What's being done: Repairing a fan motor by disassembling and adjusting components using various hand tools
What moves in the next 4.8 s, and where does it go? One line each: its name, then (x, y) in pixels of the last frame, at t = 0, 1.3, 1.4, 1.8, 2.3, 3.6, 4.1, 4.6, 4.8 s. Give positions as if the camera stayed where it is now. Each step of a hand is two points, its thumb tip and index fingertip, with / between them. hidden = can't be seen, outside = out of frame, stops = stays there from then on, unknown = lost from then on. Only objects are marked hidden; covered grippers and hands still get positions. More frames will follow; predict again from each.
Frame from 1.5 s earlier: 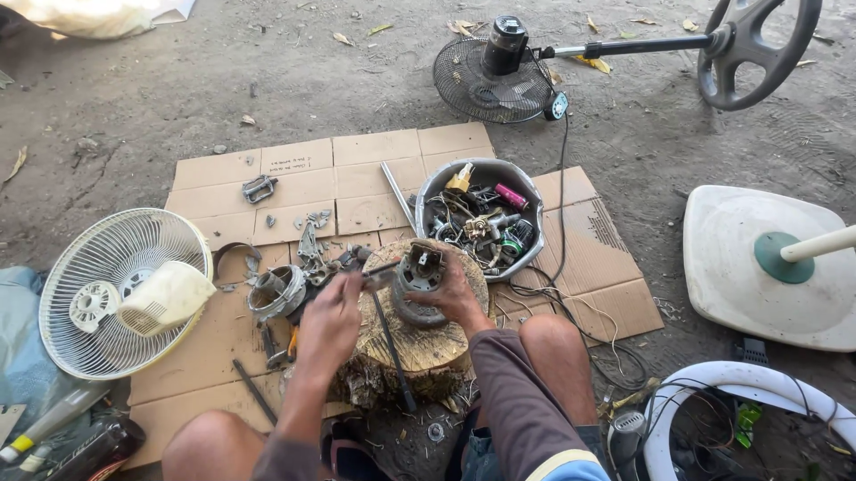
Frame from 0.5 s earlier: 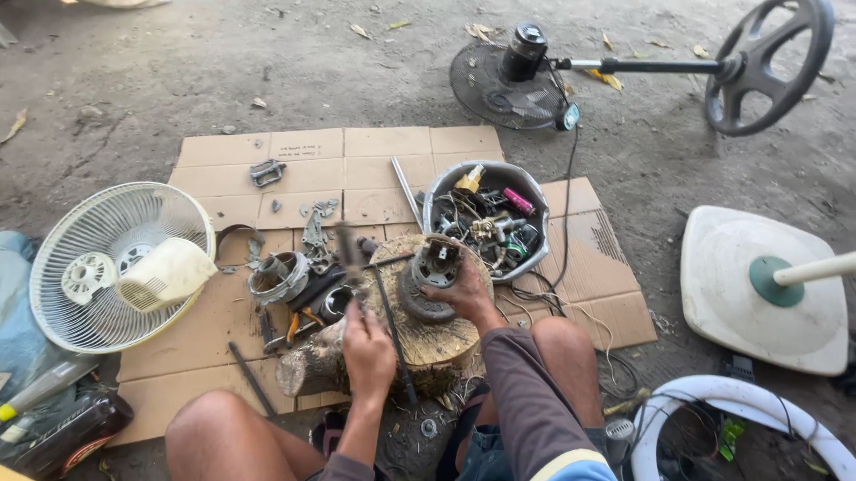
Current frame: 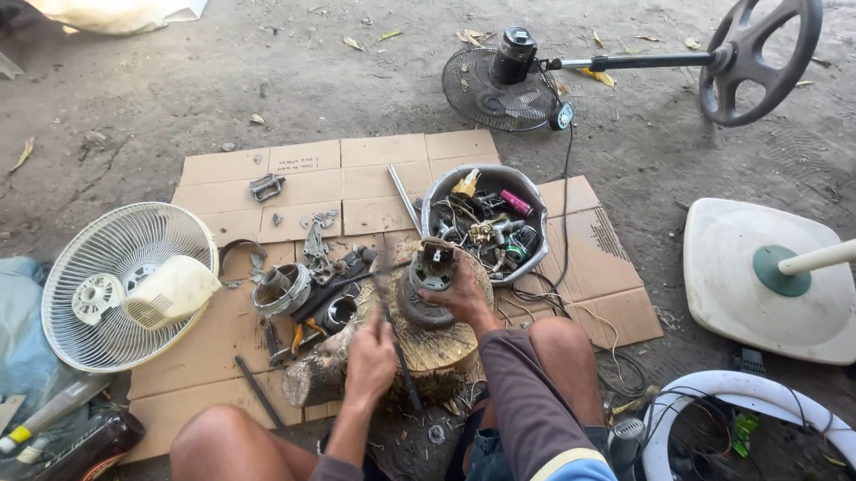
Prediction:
long screwdriver with dark handle: (380, 283) (409, 278) (405, 288) (295, 296) (392, 288) (383, 273) (408, 284) (410, 249) (412, 221)
left hand: (388, 326)/(385, 301) (403, 316)/(409, 315) (402, 316)/(409, 311) (339, 316)/(337, 302) (375, 323)/(380, 303) (393, 318)/(394, 301) (401, 321)/(406, 317) (413, 288)/(411, 281) (421, 259)/(414, 252)

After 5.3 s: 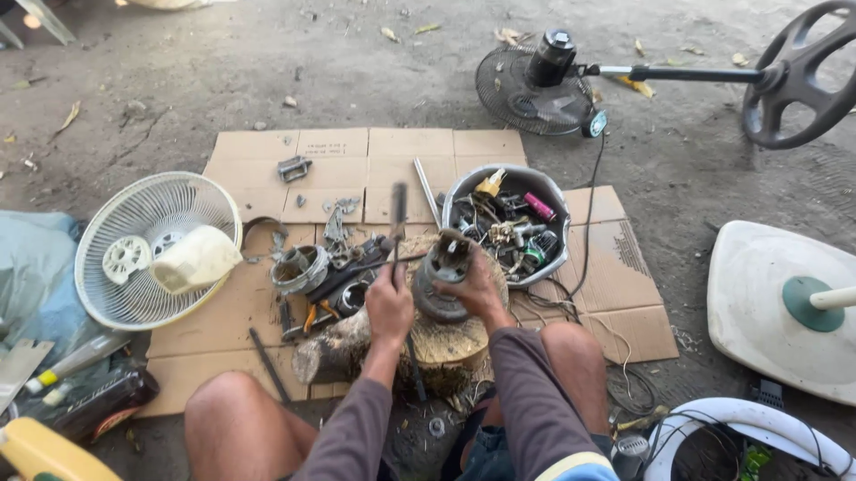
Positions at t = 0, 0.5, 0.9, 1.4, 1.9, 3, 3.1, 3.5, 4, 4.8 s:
small grey metal motor: (451, 257) (459, 256) (457, 247) (458, 259) (465, 255) (472, 251) (470, 247) (466, 255) (459, 259) (454, 263)
long screwdriver with dark handle: (397, 234) (424, 325) stops
black T-handle socket wrench: (409, 334) (397, 314) (395, 301) (389, 274) (426, 303) (415, 305) (396, 298) (370, 360) (359, 317) (367, 295)
left hand: (406, 275)/(410, 275) (418, 355)/(414, 332) (414, 346)/(381, 330) (389, 337)/(394, 344) (413, 362)/(422, 376) (415, 358)/(424, 370) (409, 359)/(420, 369) (405, 386)/(419, 391) (381, 372)/(399, 377) (378, 359)/(393, 382)
right hand: (426, 286)/(453, 243) (428, 278)/(460, 247) (439, 278)/(461, 245) (438, 284)/(468, 242) (441, 285)/(467, 249) (452, 282)/(480, 244) (453, 282)/(480, 242) (445, 285)/(471, 247) (439, 291)/(466, 248) (434, 291)/(464, 245)

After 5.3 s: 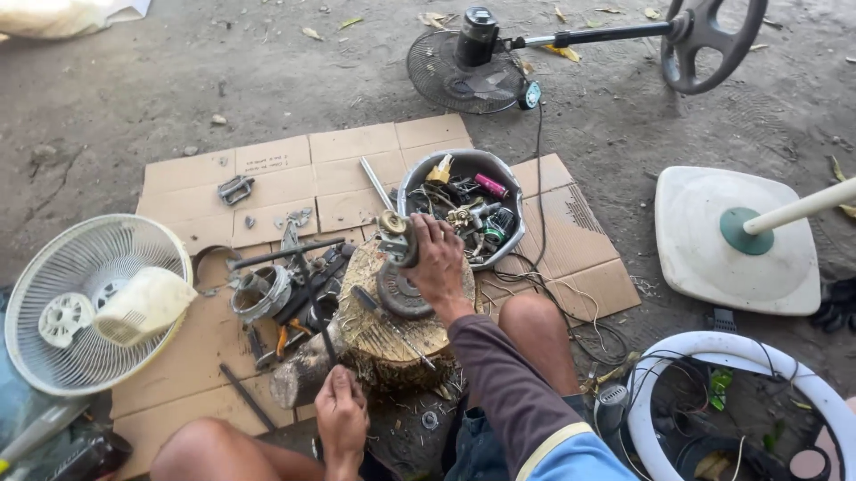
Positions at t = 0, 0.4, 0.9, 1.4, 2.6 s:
small grey metal motor: (397, 240) (401, 261) (400, 266) (404, 267) (409, 266)
black T-handle socket wrench: (317, 307) (348, 303) (347, 327) (373, 323) (369, 310)
left hand: (339, 369)/(357, 386) (354, 372)/(372, 381) (358, 379)/(367, 394) (367, 381)/(378, 397) (367, 368)/(378, 377)
right hand: (393, 268)/(413, 215) (412, 294)/(418, 243) (414, 293)/(413, 241) (414, 293)/(415, 244) (425, 290)/(417, 245)

